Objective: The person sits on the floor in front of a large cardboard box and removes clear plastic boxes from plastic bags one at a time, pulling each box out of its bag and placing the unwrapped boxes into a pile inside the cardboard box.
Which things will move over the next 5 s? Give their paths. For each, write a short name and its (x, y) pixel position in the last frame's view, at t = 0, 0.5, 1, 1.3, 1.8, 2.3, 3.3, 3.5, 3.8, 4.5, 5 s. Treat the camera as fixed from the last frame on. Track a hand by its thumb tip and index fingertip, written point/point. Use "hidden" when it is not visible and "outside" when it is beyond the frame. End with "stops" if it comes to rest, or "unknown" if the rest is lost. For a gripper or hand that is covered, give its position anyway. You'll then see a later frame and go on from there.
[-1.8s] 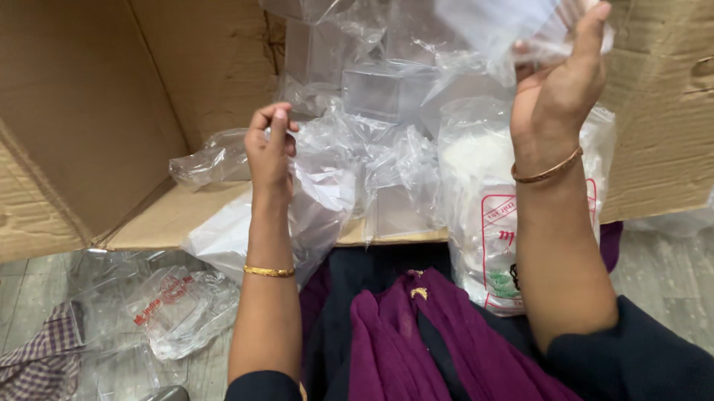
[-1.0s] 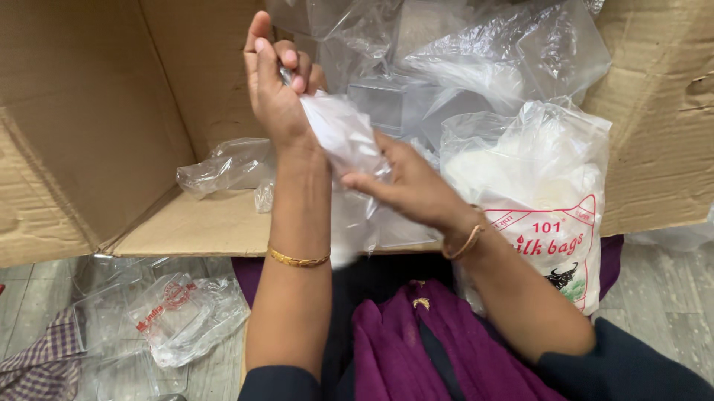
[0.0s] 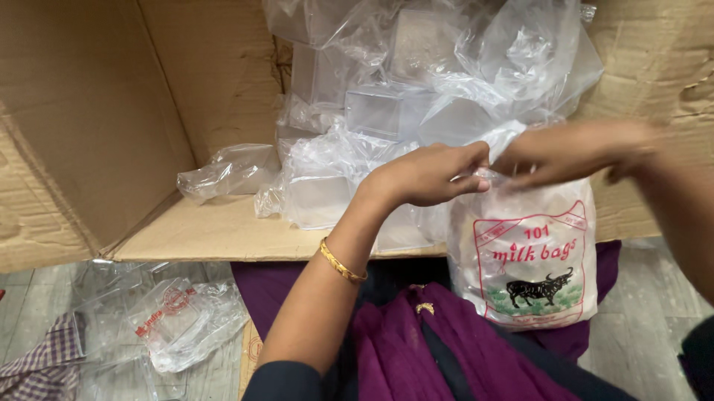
white printed "101 milk bags" bag: (522, 245) (523, 237) (671, 314) (684, 336) stops
left hand: (486, 190)/(479, 172) (428, 151)/(426, 138) (351, 132)/(341, 118) (350, 131)/(336, 113) (351, 132)/(341, 131) (349, 133)/(340, 145) stops
right hand: (510, 186)/(506, 175) (496, 227)/(530, 228) (606, 317)/(608, 317) (553, 222)/(541, 206) (429, 112)/(431, 96) (427, 110)/(430, 97) (423, 111)/(431, 99) stops

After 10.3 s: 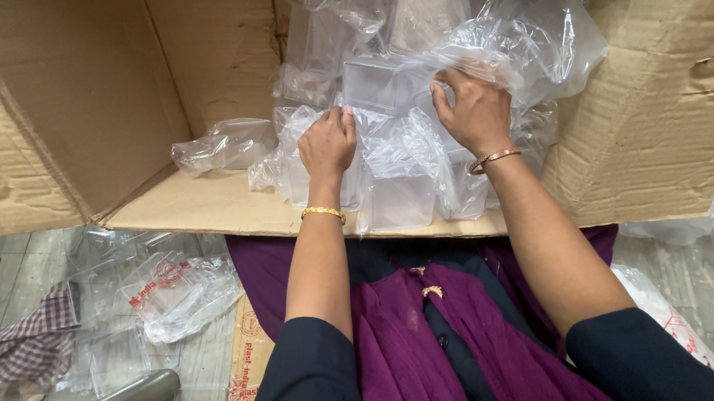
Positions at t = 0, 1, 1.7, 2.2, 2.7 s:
large clear plastic bag: (533, 47) (533, 47) (530, 42) (511, 58) (497, 49)
left hand: (348, 108)/(342, 121) (349, 109)/(342, 120) (348, 109)/(338, 99) (433, 40)/outside outside
right hand: (434, 87)/(439, 81) (434, 88)/(440, 81) (462, 66)/(456, 53) (540, 36)/(552, 20) outside

